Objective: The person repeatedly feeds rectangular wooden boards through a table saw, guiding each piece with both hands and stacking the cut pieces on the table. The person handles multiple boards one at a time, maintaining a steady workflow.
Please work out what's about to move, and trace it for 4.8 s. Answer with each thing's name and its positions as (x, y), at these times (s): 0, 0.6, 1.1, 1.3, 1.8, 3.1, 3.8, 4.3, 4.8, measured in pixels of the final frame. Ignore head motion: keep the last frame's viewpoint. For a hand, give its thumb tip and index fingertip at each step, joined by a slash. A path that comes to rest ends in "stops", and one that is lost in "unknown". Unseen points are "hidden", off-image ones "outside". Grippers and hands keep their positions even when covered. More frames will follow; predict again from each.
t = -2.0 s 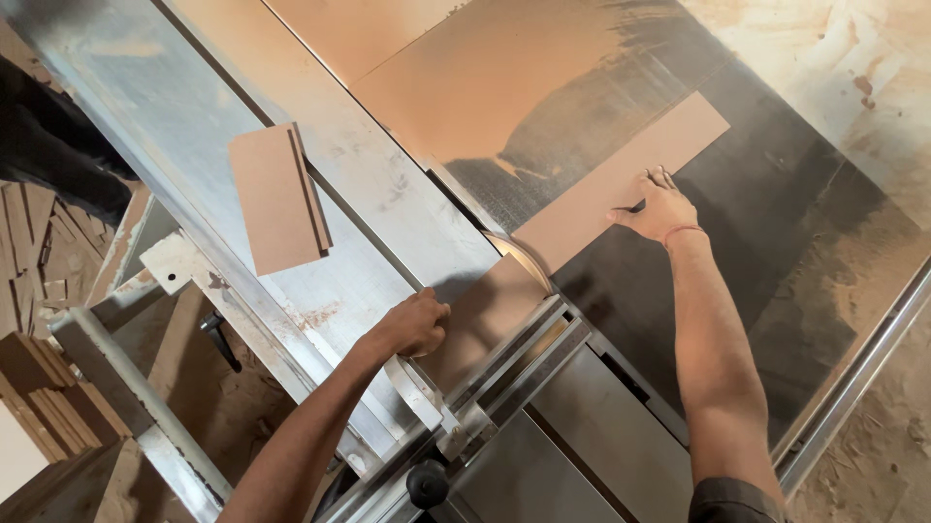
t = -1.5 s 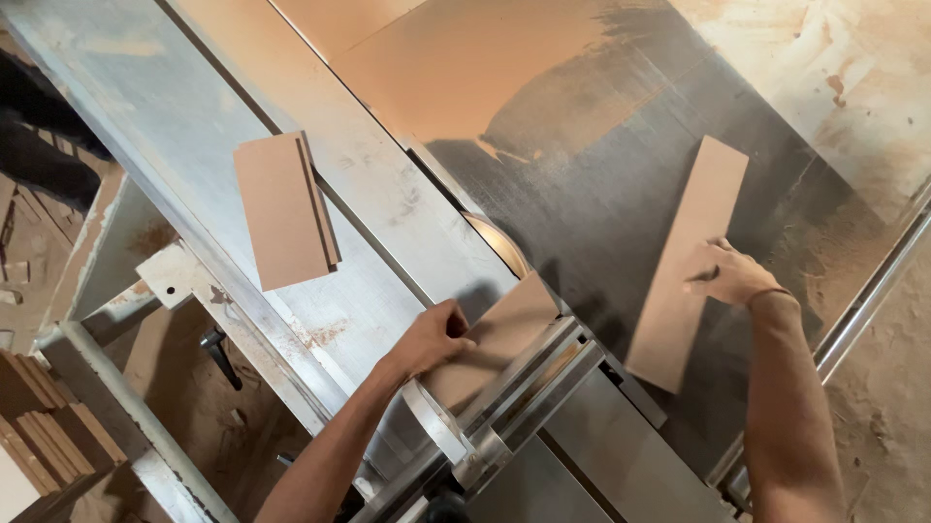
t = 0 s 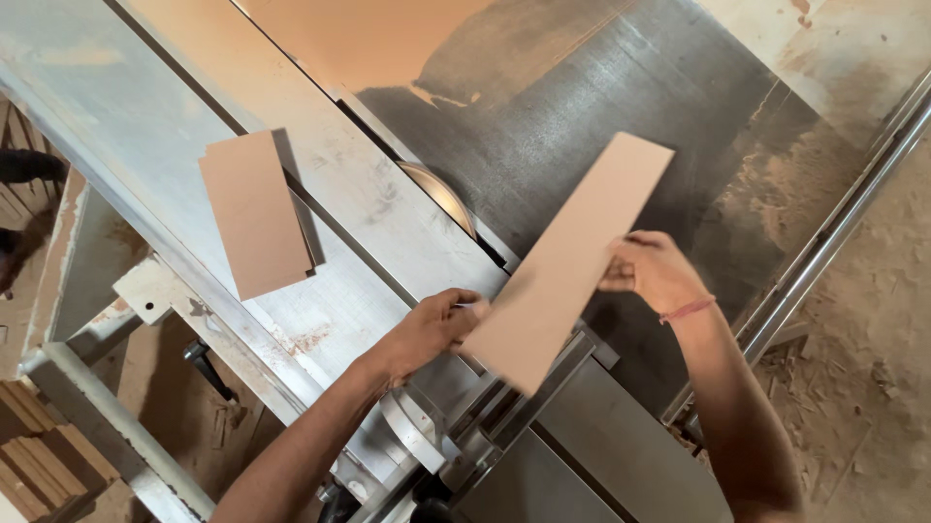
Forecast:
medium-length MDF strip: (572, 259) (529, 272) (525, 266) (528, 269) (569, 215) (660, 267) (578, 226) (479, 323) (486, 328)
short MDF rectangle: hidden hidden hidden hidden (477, 322) (261, 220) (246, 226) stops
left hand: (481, 311)/(485, 311) (446, 333)/(446, 320) (439, 336)/(436, 329) (436, 338)/(436, 330) (434, 337)/(432, 336) (229, 244)/(211, 227) (420, 324)/(425, 315) (450, 331)/(446, 303) (450, 347)/(448, 318)
right hand: (615, 241)/(604, 248) (603, 210)/(612, 174) (596, 231)/(600, 179) (593, 229)/(598, 180) (593, 226)/(603, 174) (706, 216)/(709, 220) (629, 212)/(647, 196) (599, 270)/(598, 260) (530, 419)/(521, 415)

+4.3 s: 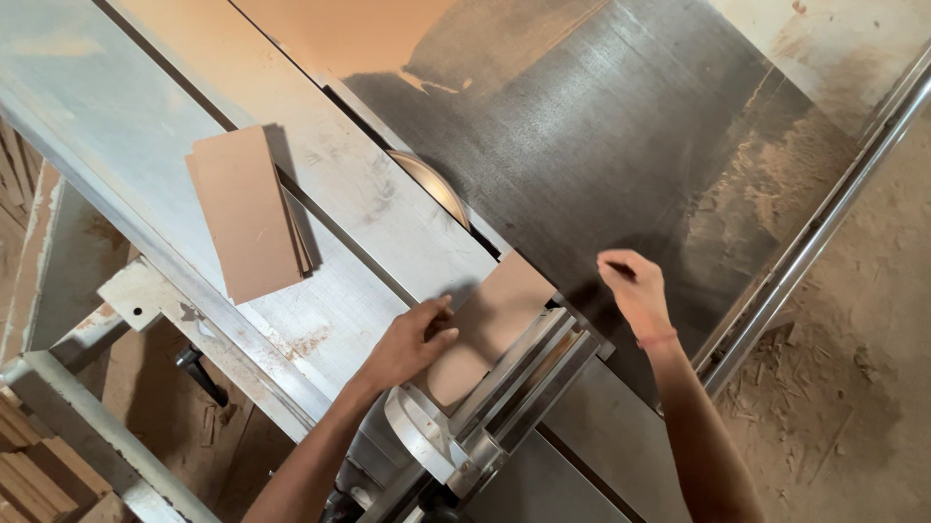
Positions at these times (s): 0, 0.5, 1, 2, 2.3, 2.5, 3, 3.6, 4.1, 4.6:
medium-length MDF strip: (483, 325) (490, 330) (487, 339) (463, 366) (463, 370) (386, 310) (238, 267) (190, 334) stops
curved metal flip stop: (422, 431) (422, 431) (422, 431) (422, 431) (422, 431) (422, 431) (422, 431) (422, 431) (385, 503) outside
aluminium sliding saw table with fence: (358, 302) (359, 304) (358, 314) (341, 331) (318, 341) (300, 374) (292, 424) stops
left hand: (452, 333)/(448, 304) (453, 349)/(450, 319) (445, 353)/(446, 328) (451, 352)/(440, 339) (450, 349)/(452, 340) (341, 310)/(350, 294) (226, 266)/(210, 253) (17, 499)/outside unknown
right hand: (602, 269)/(601, 258) (535, 422)/(526, 418) (455, 412)/(484, 397) (461, 411)/(466, 406) (461, 423)/(458, 414) (486, 440)/(481, 425) outside (458, 467)/(465, 454) outside/(366, 468) outside

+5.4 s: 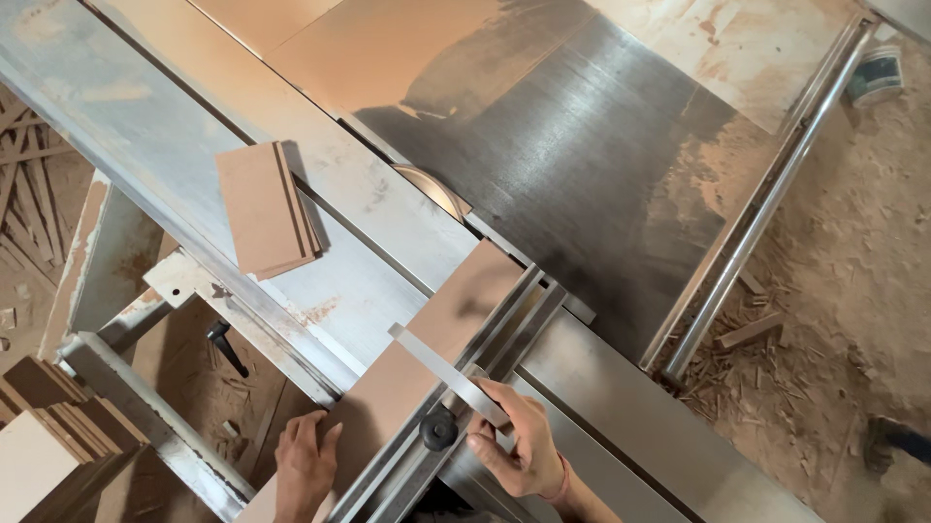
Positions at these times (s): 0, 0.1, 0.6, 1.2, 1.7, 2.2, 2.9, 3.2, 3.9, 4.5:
long MDF strip: (381, 400) (385, 393) (385, 361) (384, 375) (303, 353) (319, 298) (614, 177) (579, 134) (559, 146) (561, 134)
curved metal flip stop: (448, 375) (437, 367) (425, 350) stops
aluminium sliding saw table with fence: (367, 283) (367, 283) (355, 265) (358, 268) (369, 263) (369, 263) (369, 263) (369, 263) (369, 263) (367, 250)
left hand: (336, 428)/(321, 414) (341, 421)/(323, 412) (338, 412)/(321, 403) (332, 415)/(308, 420) (205, 440)/(193, 419) (169, 107)/(193, 67) (513, 322)/(517, 303) (446, 269)/(457, 250) (433, 275)/(429, 272) (430, 286)/(423, 287)
right hand: (469, 434)/(465, 380) (450, 425)/(446, 366) (442, 302)/(450, 290) (439, 311)/(453, 298) (448, 273)/(444, 261) (480, 413)/(479, 362) (579, 281)/(572, 277) (634, 153)/(639, 152) (567, 165)/(589, 133) (563, 173)/(585, 129)

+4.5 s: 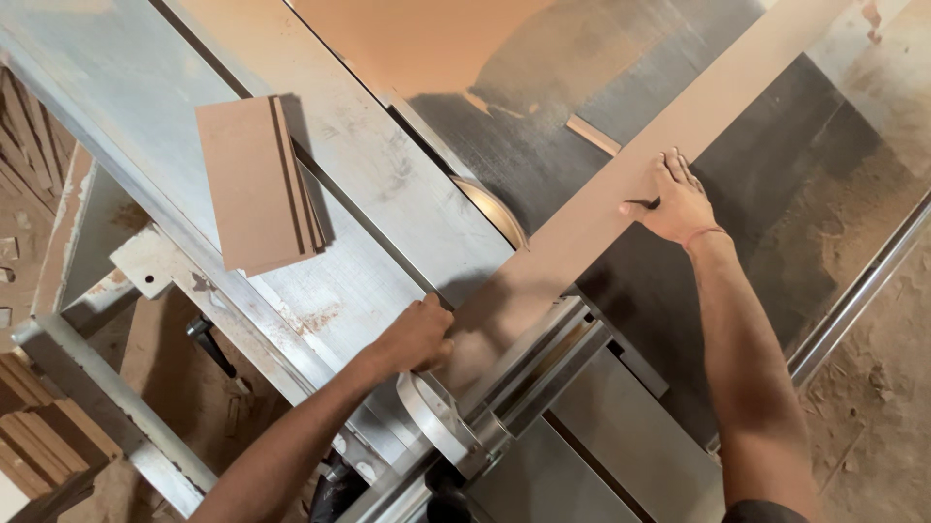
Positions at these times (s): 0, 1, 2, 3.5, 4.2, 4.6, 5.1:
long MDF strip: (636, 177) (787, 154) (761, 147) (646, 194) (626, 188) (628, 181) (666, 133)
short MDF rectangle: hidden (484, 316) (257, 187) (243, 180) stops
thin MDF offcut: (594, 137) (725, 236) (639, 231) hidden hidden hidden hidden
left hand: (442, 344)/(434, 340) (448, 333)/(442, 318) (230, 232)/(213, 211) (471, 322)/(470, 279) (445, 327)/(450, 313) (446, 334)/(444, 318) (443, 345)/(440, 334)
right hand: (623, 209)/(661, 155) (732, 239)/(757, 201) (655, 233)/(659, 225) (710, 233)/(704, 236) (625, 203)/(660, 163) (627, 215)/(655, 165) (623, 216)/(651, 165)

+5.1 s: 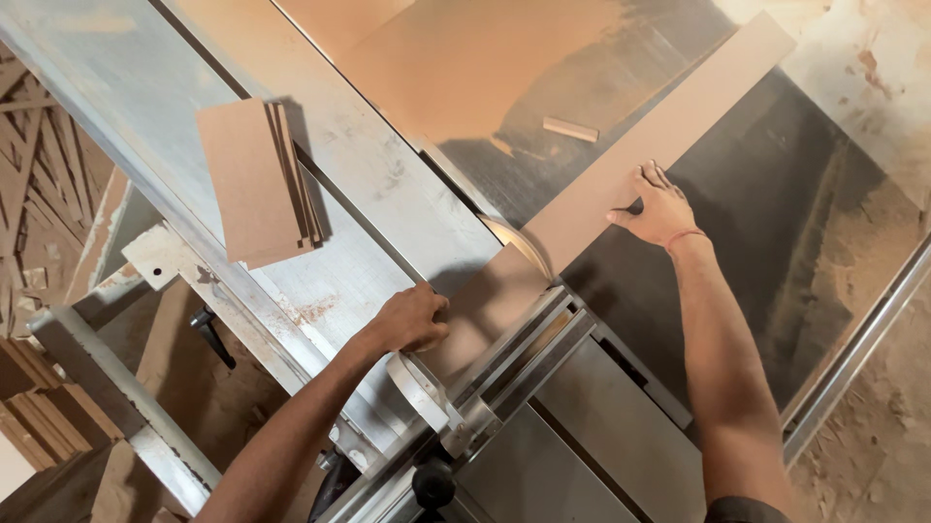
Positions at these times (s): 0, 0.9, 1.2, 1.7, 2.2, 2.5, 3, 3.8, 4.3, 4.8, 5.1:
long MDF strip: (658, 145) (695, 206) (737, 196) (669, 222) (572, 223) (572, 232) (571, 232) (631, 181) (715, 270) (744, 250) (684, 261)
short MDF rectangle: (482, 314) (466, 321) (284, 188) (241, 180) (241, 180) (241, 180) (241, 180) (241, 180) (241, 180) hidden hidden
short MDF rectangle: hidden hidden hidden hidden hidden hidden hidden (464, 312) (476, 310) (258, 190) (237, 177)
left hand: (431, 334)/(429, 325) (434, 321)/(435, 297) (260, 220)/(252, 199) (412, 265)/(416, 252) (436, 306)/(440, 279) (435, 318)/(430, 302) (435, 322)/(423, 309) (427, 321)/(422, 314) (414, 311)/(413, 294) (209, 211)/(190, 195) (317, 230)/(330, 214)
right hand: (610, 217)/(636, 169) (646, 233)/(699, 231) (720, 226)/(723, 242) (667, 240)/(658, 258) (654, 178)/(668, 177) (608, 203)/(626, 170) (596, 218)/(619, 178) (623, 222)/(643, 173) (656, 268)/(717, 258) (728, 238)/(726, 239) (686, 244)/(676, 255)

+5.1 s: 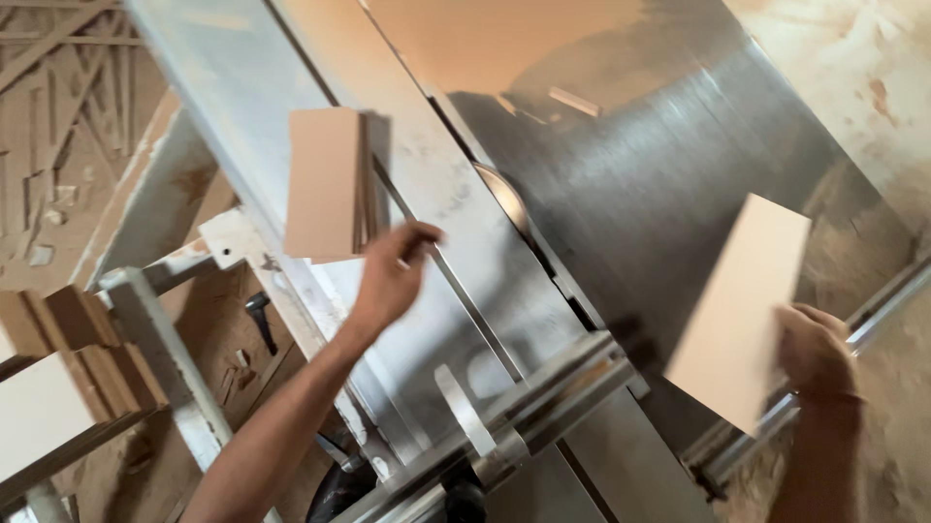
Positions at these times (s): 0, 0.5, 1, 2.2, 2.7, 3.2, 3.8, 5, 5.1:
long MDF strip: (742, 311) (610, 277) (591, 285) (648, 237) (716, 328) (709, 359) (692, 257) (544, 328) (545, 326)
short MDF rectangle: hidden hidden hidden (531, 331) (533, 335) (342, 183) (335, 177) stops
left hand: (424, 249)/(438, 235) (510, 311)/(518, 292) (504, 334)/(492, 323) (501, 341)/(492, 331) (513, 325)/(515, 300) (313, 194)/(308, 180) (412, 300)/(417, 284) (503, 329)/(510, 311) (502, 328)/(510, 310)
right hand: (779, 307)/(765, 315) (747, 235)/(753, 236) (674, 256)/(685, 217) (670, 256)/(696, 210) (743, 275)/(773, 254) (722, 298)/(779, 313) (759, 261)/(768, 247) (571, 396)/(565, 391) (552, 391)/(550, 376)

